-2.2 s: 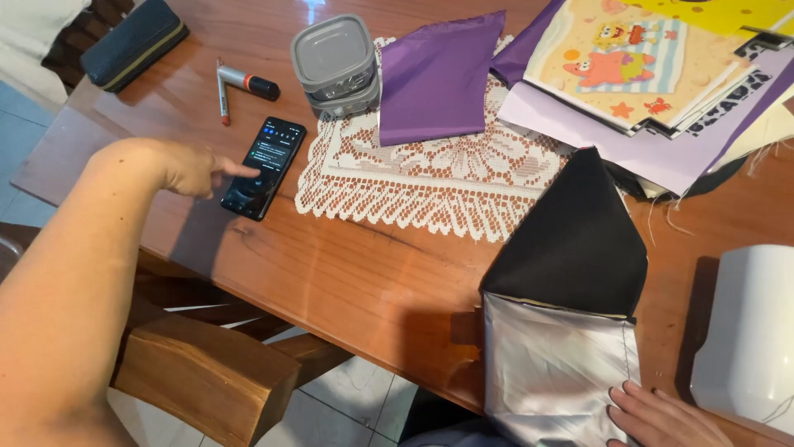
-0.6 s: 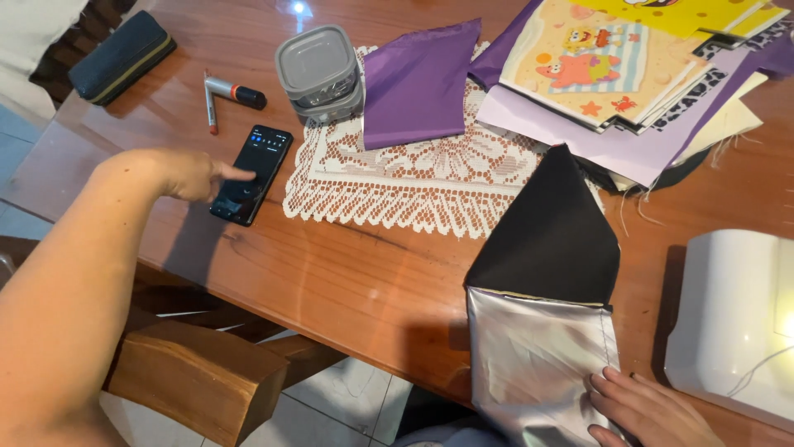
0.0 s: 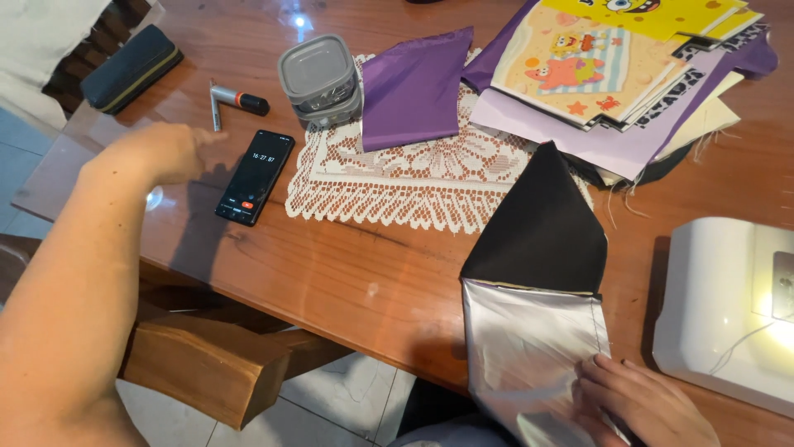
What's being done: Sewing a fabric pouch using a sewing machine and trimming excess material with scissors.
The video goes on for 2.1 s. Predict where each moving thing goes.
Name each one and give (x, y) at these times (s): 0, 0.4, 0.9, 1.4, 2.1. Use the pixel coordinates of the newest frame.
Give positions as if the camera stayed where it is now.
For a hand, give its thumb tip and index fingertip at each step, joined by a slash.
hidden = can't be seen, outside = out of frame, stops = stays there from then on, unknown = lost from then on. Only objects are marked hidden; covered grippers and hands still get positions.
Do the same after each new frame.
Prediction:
black fabric pouch with silver lining: (533, 288) (534, 298) (522, 339) (605, 419) outside
left hand: (185, 164)/(230, 130) (301, 265)/(310, 194) (620, 228)/(551, 152) (579, 355)/(578, 342) (610, 371)/(592, 363)
right hand: (591, 417)/(579, 382) (573, 422)/(580, 393) outside/(518, 419) (700, 436)/(698, 414) outside

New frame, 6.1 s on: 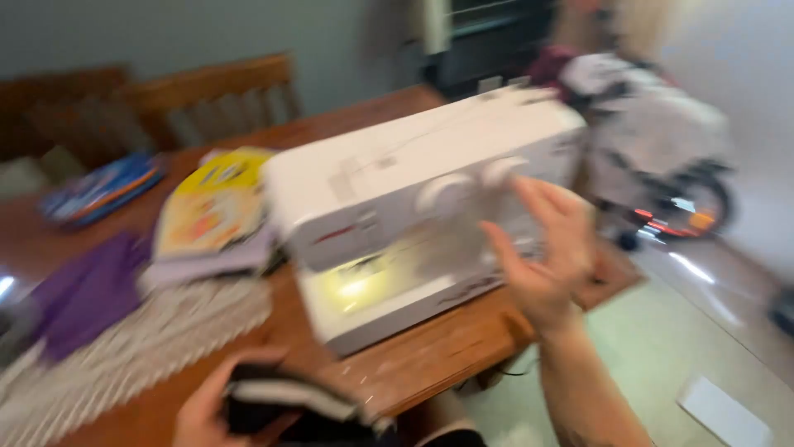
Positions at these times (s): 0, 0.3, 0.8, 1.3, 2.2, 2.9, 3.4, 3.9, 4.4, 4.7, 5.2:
black fabric pouch with silver lining: hidden (285, 435) (277, 429) (276, 418) (265, 445) outside outside outside (304, 437) outside (265, 369)
right hand: (485, 224)/(511, 191) (365, 401)/(363, 359) (325, 401)/(334, 378) (332, 378)/(345, 370) (312, 433)/(321, 413) (285, 441)/(294, 430) (305, 435)/(280, 406) outside/(273, 427) outside (305, 418)/(308, 405) (341, 295)/(359, 294)

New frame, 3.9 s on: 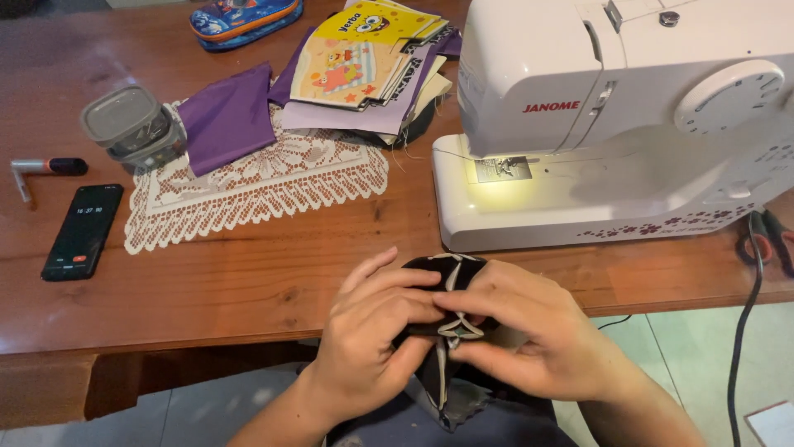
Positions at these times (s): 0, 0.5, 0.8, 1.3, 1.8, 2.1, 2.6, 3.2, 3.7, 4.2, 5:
black fabric pouch with silver lining: (447, 335) (469, 319) (416, 338) (400, 236) (439, 227) (444, 229) (448, 218) stops
left hand: (430, 319)/(435, 324) (445, 334)/(454, 318) (437, 301)/(424, 291) (477, 191)/(454, 166) (471, 261)/(492, 197) (471, 255)/(494, 200) (473, 247)/(497, 194) (478, 247)/(501, 193) (478, 232)/(494, 194) stops
right hand: (455, 343)/(439, 297) (458, 354)/(452, 337) (458, 299)/(462, 288) (494, 189)/(511, 194) (510, 195)/(522, 197) (510, 198)/(518, 203) (517, 193)/(529, 192) (527, 187)/(525, 198) (535, 201)/(548, 222) (564, 196)/(566, 199) (681, 194)/(696, 182)

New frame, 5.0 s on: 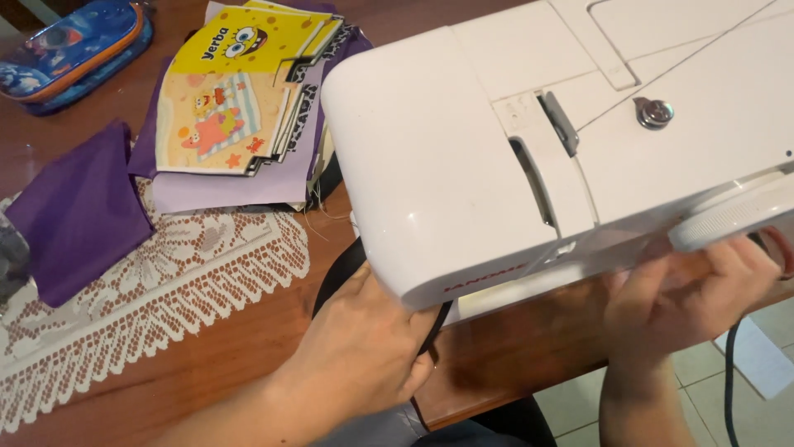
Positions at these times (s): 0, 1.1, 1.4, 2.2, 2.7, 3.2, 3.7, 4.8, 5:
black fabric pouch with silver lining: (382, 341) (386, 370) (389, 374) (383, 361) (378, 362) (374, 368) (369, 374) (356, 365) (357, 364)
left hand: (421, 353)/(437, 293) (436, 313)/(424, 292) (440, 308)/(437, 292) (448, 323)/(436, 302) (432, 319)/(433, 302) (429, 312)/(421, 305) (422, 319)/(419, 297) (417, 314)/(389, 297) (412, 313)/(388, 294)
right hand: (664, 261)/(681, 247) (692, 252)/(686, 262) (694, 247)/(686, 264) (468, 289)/(484, 299) (460, 294)/(484, 310) (457, 297)/(474, 299) (452, 298)/(480, 304) (662, 250)/(709, 229) (663, 249)/(710, 232)

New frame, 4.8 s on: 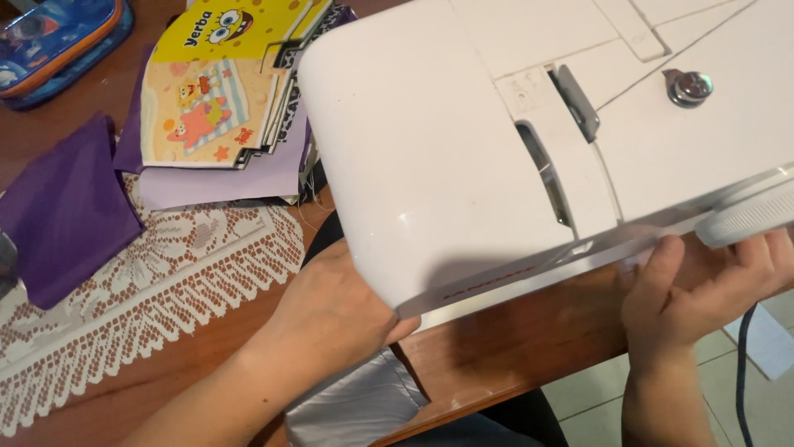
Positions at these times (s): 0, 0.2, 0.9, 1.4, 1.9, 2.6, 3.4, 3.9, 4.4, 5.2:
black fabric pouch with silver lining: (354, 366) (354, 364) (344, 359) (343, 357) (342, 355) (343, 345) outside outside outside outside
scissors with black and red handles: (776, 241) (776, 241) (776, 241) (776, 241) (776, 241) (776, 241) (776, 241) (776, 241) (673, 306) outside
left hand: (415, 310)/(386, 294) (411, 310)/(385, 291) (404, 281)/(374, 278) (405, 284)/(377, 276) (381, 269)/(397, 260) (395, 240)/(392, 194) (337, 373)/(339, 343) (328, 395)/(341, 373) (331, 399)/(343, 385) (347, 405)/(350, 409)
right hand: (676, 239)/(729, 216) (677, 238)/(729, 219) (685, 236)/(700, 231) (686, 237)/(706, 234) (677, 255)/(738, 230) (550, 208)/(554, 211) unknown

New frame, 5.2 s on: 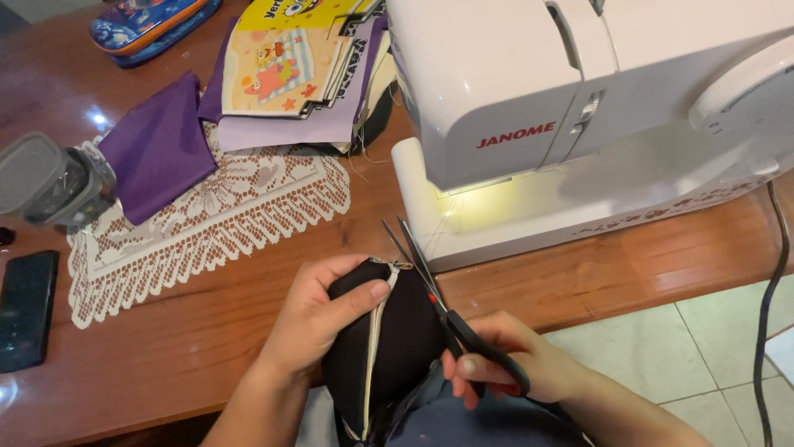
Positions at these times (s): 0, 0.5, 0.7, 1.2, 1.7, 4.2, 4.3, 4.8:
black fabric pouch with silver lining: (382, 350) (386, 365) (405, 379) (410, 409) (417, 445) (380, 353) (371, 349) (363, 296)
scissors with black and red handles: (449, 317) (459, 328) (492, 313) (527, 367) (521, 402) hidden hidden hidden
left hand: (388, 286)/(390, 293) (399, 307)/(405, 296) (410, 327)/(420, 310) (413, 351)/(403, 360) (395, 348)/(407, 352) (320, 326)/(329, 299) (311, 313)/(316, 287) (257, 276)/(269, 281)
right hand: (454, 365)/(453, 377) (455, 378)/(458, 368) (457, 364)/(479, 353) (456, 384)/(494, 370) outside/(532, 411) unknown

